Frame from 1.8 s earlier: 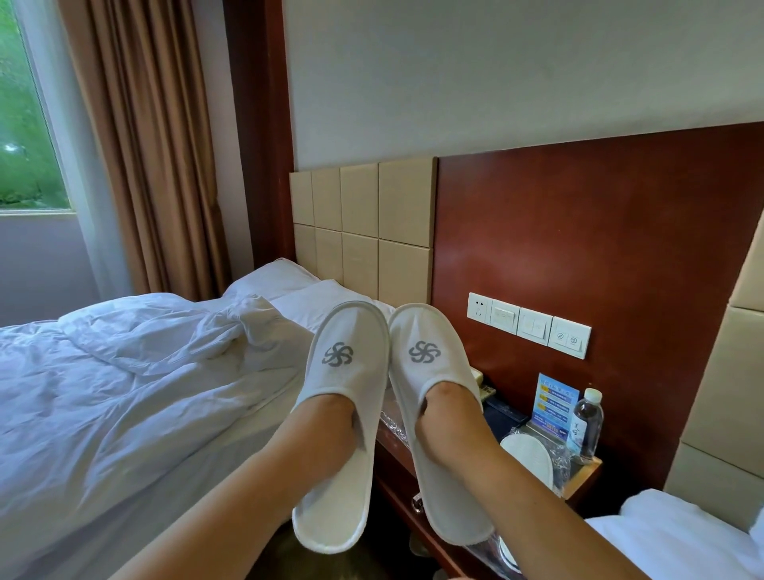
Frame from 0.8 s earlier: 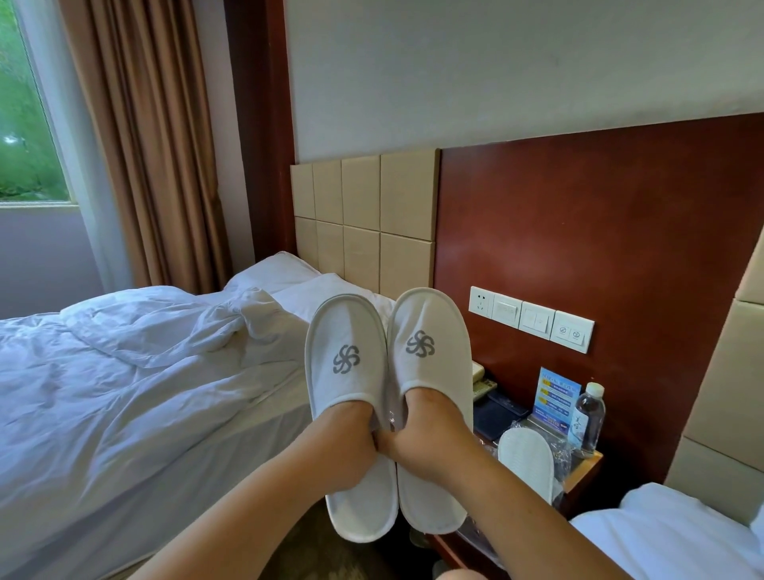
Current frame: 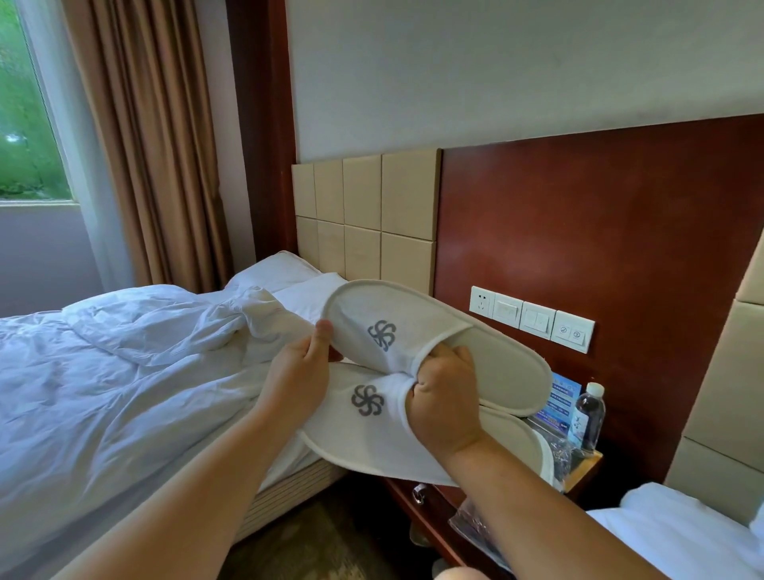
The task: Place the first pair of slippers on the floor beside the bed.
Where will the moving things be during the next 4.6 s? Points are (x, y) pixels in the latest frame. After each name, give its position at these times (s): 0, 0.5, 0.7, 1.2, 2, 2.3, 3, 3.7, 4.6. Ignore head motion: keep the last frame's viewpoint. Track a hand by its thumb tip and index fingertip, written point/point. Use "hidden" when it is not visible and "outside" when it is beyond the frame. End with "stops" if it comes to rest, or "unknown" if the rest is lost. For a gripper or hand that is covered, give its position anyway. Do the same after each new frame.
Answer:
white slipper with white trim: (418, 433) (401, 436) (396, 435) (357, 408) (269, 362) (218, 396) (209, 421) (204, 482) (171, 557)
white slipper with white trim: (436, 347) (425, 354) (419, 353) (365, 323) (223, 324) (149, 363) (120, 431) (60, 545) outside
left hand: (319, 316)/(343, 355) (308, 333)/(332, 355) (299, 331)/(325, 352) (250, 331)/(274, 341) (139, 395)/(95, 341) (157, 442)/(156, 380) (136, 466)/(130, 434) (110, 543)/(120, 468) outside/(91, 568)
right hand: (376, 369)/(392, 349) (382, 372)/(374, 356) (383, 372)/(374, 363) (363, 360)/(347, 348) (228, 363)/(230, 373) (151, 399)/(168, 409) (193, 433)/(149, 424) (219, 532)/(98, 446) (179, 553)/(129, 541)

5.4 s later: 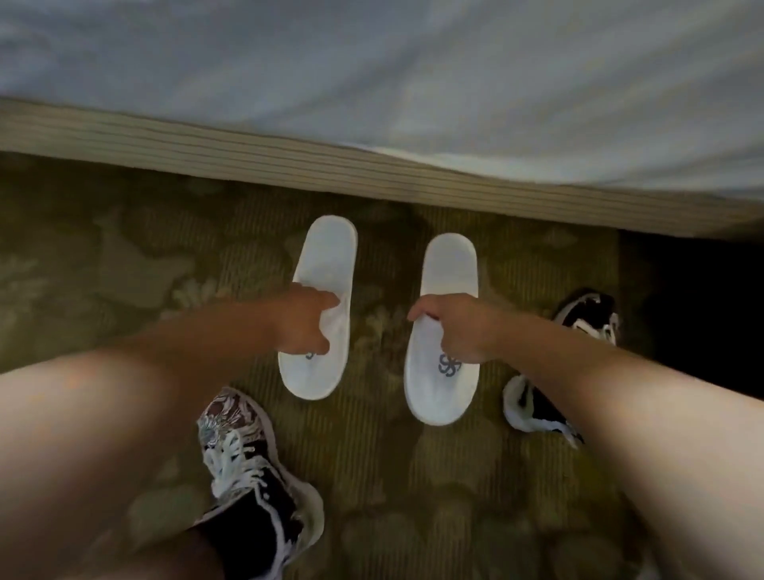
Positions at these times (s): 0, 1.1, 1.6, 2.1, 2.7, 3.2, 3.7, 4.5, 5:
white slipper with white trim: (443, 329) (418, 306) (416, 307) (416, 307) (416, 307) (416, 307) (416, 307) (403, 313) (367, 309)
white slipper with white trim: (320, 307) (304, 295) (298, 299) (300, 297) stops
left hand: (328, 349)/(334, 292) (299, 283)/(288, 265) unknown
right hand: (452, 337)/(410, 313) (397, 298)/(396, 272) (268, 201)/(309, 209) (263, 211)/(307, 214) (251, 204)/(289, 210) (250, 204)/(292, 209) (338, 203)/(370, 215) (374, 217)/(398, 212) (326, 214)/(357, 222)

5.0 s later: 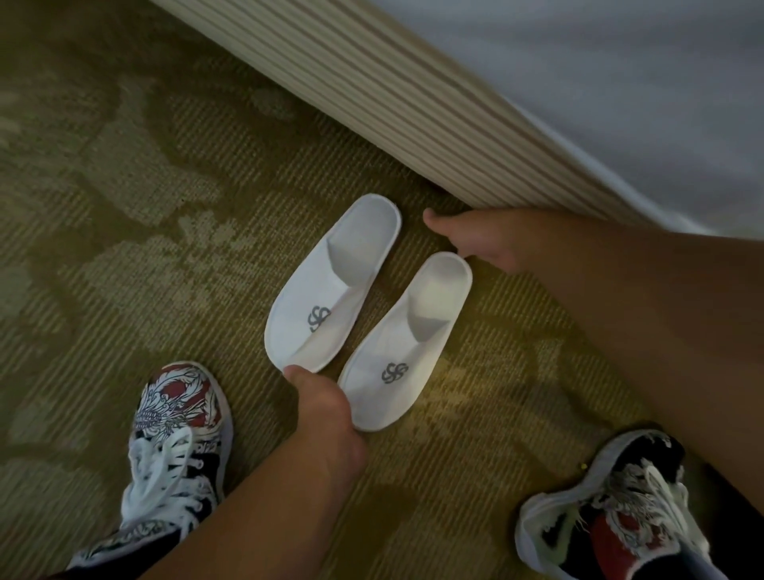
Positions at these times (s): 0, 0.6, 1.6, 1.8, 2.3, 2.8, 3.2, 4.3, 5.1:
white slipper with white trim: (407, 342) (394, 330) (393, 323) (392, 322) (391, 320) (390, 320) (390, 319) (411, 347) (411, 347)
left hand: (294, 360)/(339, 386) (282, 353)/(326, 380) (296, 349)/(342, 379) (295, 348)/(344, 375) (291, 347)/(335, 377) (282, 352)/(329, 378) (280, 347)/(325, 369) (270, 366)/(327, 371) unknown
right hand: (416, 208)/(437, 231) (393, 198)/(423, 219) (389, 198)/(417, 218) (389, 198)/(418, 217) (393, 197)/(422, 212) (383, 181)/(418, 191) (373, 187)/(402, 205) (390, 152)/(427, 206) unknown

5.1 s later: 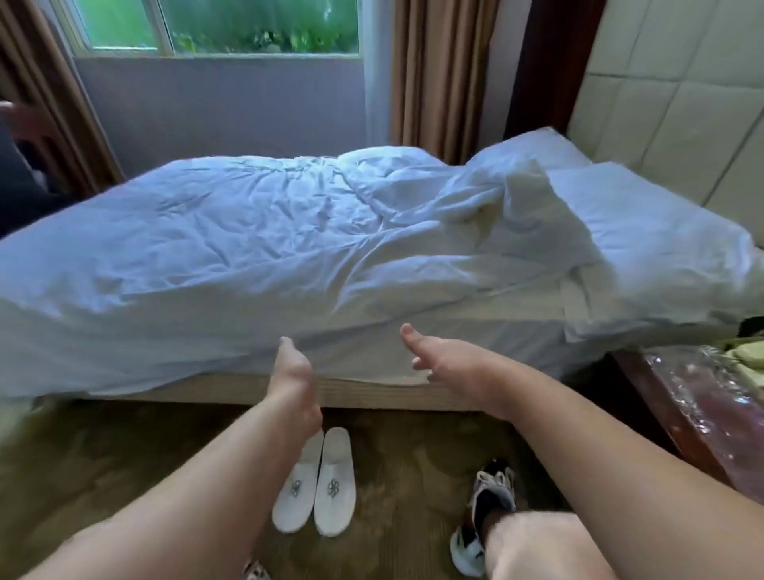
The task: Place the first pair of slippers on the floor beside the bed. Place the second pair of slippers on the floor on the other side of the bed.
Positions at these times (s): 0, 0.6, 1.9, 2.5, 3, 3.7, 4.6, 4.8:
white slipper with black trim: hidden hidden outside outside outside outside (570, 258) (548, 260)
white slipper with black trim: hidden hidden hidden hidden outside outside (694, 276) (678, 276)
left hand: (286, 339)/(297, 359) (513, 236)/(517, 263) outside outside outside outside (465, 301)/(499, 235) (457, 304)/(482, 242)
right hand: (399, 318)/(403, 338) (745, 278)/(662, 273) outside outside outside outside (719, 308)/(712, 251) (708, 307)/(702, 250)

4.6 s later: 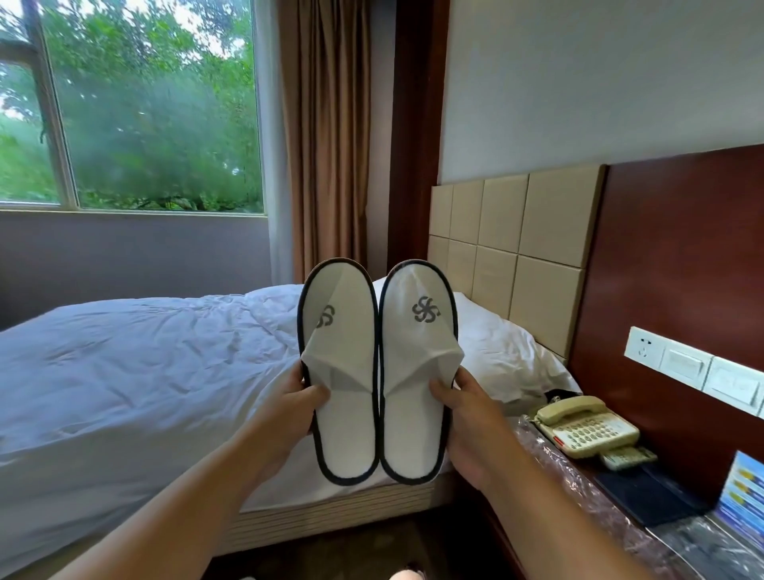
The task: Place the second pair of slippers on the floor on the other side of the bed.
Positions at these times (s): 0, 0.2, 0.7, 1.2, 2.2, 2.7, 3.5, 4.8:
white slipper with black trim: (340, 371) (334, 372) (326, 358) (353, 372) (344, 373) (346, 373) (283, 384) (254, 447)
white slipper with black trim: (418, 371) (412, 372) (396, 365) (395, 376) (385, 363) (380, 362) (367, 373) (347, 440)
left hand: (324, 398)/(337, 361) (320, 400)/(330, 365) (333, 362)/(344, 353) (350, 365)/(348, 367) (354, 361)/(377, 319) (340, 346)/(343, 321) (380, 400)/(323, 359) (316, 394)/(291, 359)
right hand: (427, 384)/(424, 359) (423, 384)/(420, 359) (400, 374)/(390, 357) (371, 373)/(359, 364) (353, 369)/(330, 352) (345, 393)/(321, 382) (367, 387)/(374, 381) (319, 416)/(300, 394)

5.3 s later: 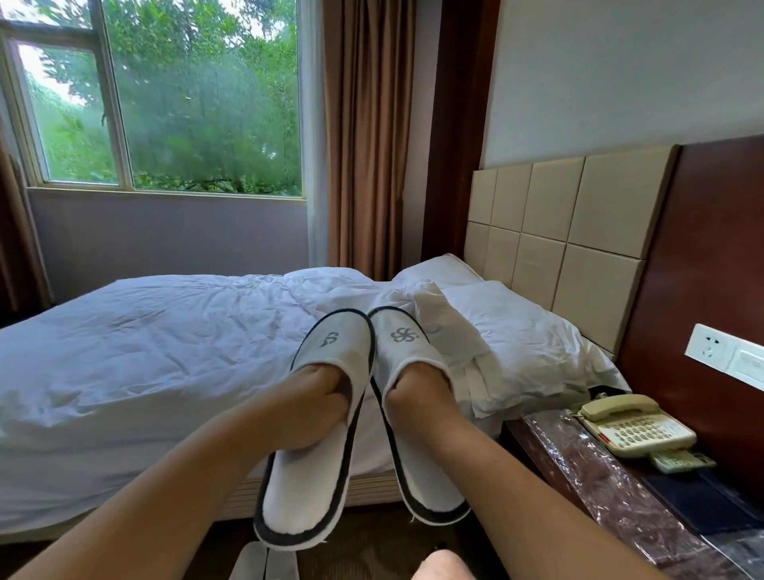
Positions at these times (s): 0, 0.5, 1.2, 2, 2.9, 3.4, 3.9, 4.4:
white slipper with black trim: (318, 425) (314, 415) (331, 397) (346, 410) (387, 439) (374, 443) (335, 450) (238, 394)
white slipper with black trim: (417, 414) (412, 415) (412, 392) (424, 407) (403, 356) (395, 355) (354, 358) (225, 318)
left hand: (338, 399)/(346, 367) (318, 414)/(323, 407) (345, 394)/(340, 404) (358, 419)/(367, 421) (283, 329)/(305, 368) (272, 331)/(295, 373) (222, 336)/(257, 373) (114, 342)/(139, 368)
right hand: (394, 388)/(400, 348) (389, 408)/(390, 401) (395, 394)/(405, 375) (365, 396)/(383, 384) (385, 387)/(366, 367) (371, 385)/(371, 403) (326, 396)/(316, 390) (249, 349)/(236, 358)

